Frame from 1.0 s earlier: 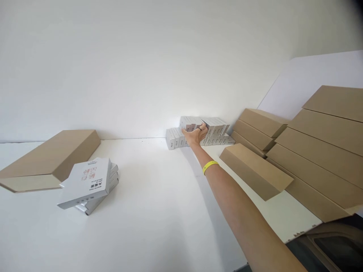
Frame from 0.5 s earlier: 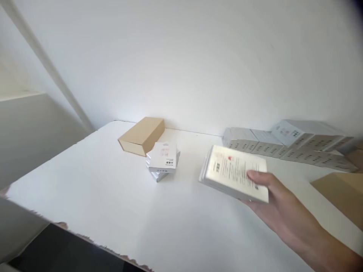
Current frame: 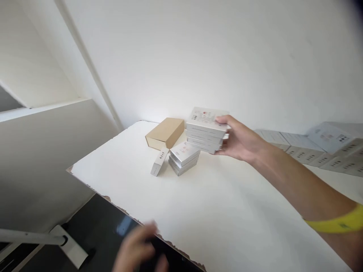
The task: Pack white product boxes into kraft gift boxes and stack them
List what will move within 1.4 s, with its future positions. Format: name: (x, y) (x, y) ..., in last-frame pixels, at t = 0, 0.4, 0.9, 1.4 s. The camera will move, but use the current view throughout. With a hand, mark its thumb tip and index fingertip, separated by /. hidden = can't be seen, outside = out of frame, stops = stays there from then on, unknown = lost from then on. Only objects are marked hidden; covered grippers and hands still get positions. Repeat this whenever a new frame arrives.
pair of white product boxes: (208, 123) (261, 158) (282, 173) (304, 188)
pair of white product boxes: (204, 142) (250, 178) (264, 190) (278, 203)
white product box: (159, 162) (159, 162) (213, 225) (190, 148)
left hand: (167, 249)/(164, 226) (152, 187)/(153, 171) (202, 220)/(207, 225) (193, 164)/(192, 143)
right hand: (214, 120)/(213, 123) (271, 157)/(261, 149) unknown

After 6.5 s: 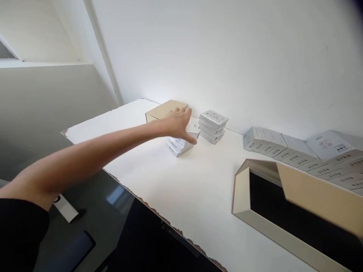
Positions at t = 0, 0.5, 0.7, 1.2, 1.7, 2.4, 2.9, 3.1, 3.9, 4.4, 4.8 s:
pair of white product boxes: (213, 121) (213, 121) (213, 121) (213, 121) (213, 121) (213, 121) (213, 121) (213, 121) (213, 121) (237, 128) (290, 219)
white product box: (190, 130) (217, 146) outside outside outside (269, 219) (274, 212) (274, 212) hidden hidden hidden
white product box: (183, 139) (203, 147) (324, 206) outside outside outside (316, 209) (291, 205) (288, 220) stops
left hand: (196, 145)/(190, 121) (224, 151)/(214, 116) outside/(285, 150) outside outside/(342, 222) (273, 256)/(287, 226) (246, 208)/(245, 189) (244, 223)/(243, 181) (233, 164)/(242, 136) (231, 145)/(232, 133) (334, 208)/(308, 230)

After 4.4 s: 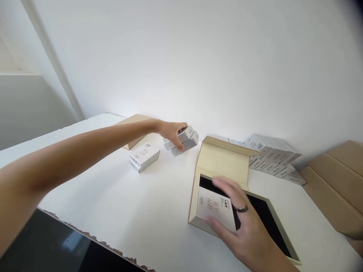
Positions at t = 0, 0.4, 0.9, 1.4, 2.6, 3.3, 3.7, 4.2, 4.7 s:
pair of white product boxes: (186, 138) (206, 213) (277, 237) (307, 231) (276, 235) (242, 217) (220, 227) (212, 237) (209, 250)
kraft gift box: (235, 208) (235, 208) (235, 208) (235, 208) (235, 208) (219, 211) (193, 224) (189, 222) (189, 222)
left hand: (181, 153)/(186, 142) (229, 196)/(224, 218) (287, 207)/(294, 253) outside/(290, 195) (291, 202)/(289, 243) (192, 235)/(203, 198) (153, 247)/(174, 205) (151, 243)/(174, 205) (153, 251)/(176, 202)
right hand: (206, 210)/(213, 179) (220, 202)/(209, 193) (280, 231)/(283, 207) (275, 239)/(308, 205) (270, 222)/(275, 197) (249, 240)/(249, 219) (220, 253)/(207, 196) outside/(198, 223) (216, 270)/(211, 263)

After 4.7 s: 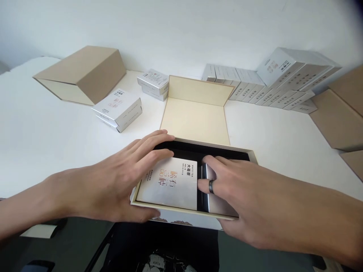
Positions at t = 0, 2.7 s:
pair of white product boxes: (218, 195) (262, 217)
kraft gift box: (194, 178) (221, 189)
left hand: (153, 212)/(173, 158) (117, 222)/(126, 208)
right hand: (228, 212)/(222, 206) (299, 240)/(280, 158)

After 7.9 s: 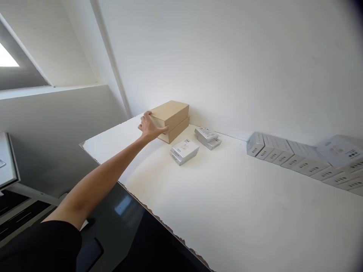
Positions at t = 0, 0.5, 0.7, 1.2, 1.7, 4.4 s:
pair of white product boxes: (208, 138) (208, 138) (208, 138) (205, 137) (207, 137) (215, 174)
pair of white product boxes: (184, 152) (184, 152) (184, 152) (187, 151) (186, 153) (212, 158)
left hand: (167, 128)/(152, 114) (170, 127)/(156, 112) (170, 130)/(153, 111) (187, 161)/(182, 148) (184, 162)/(179, 153) unknown

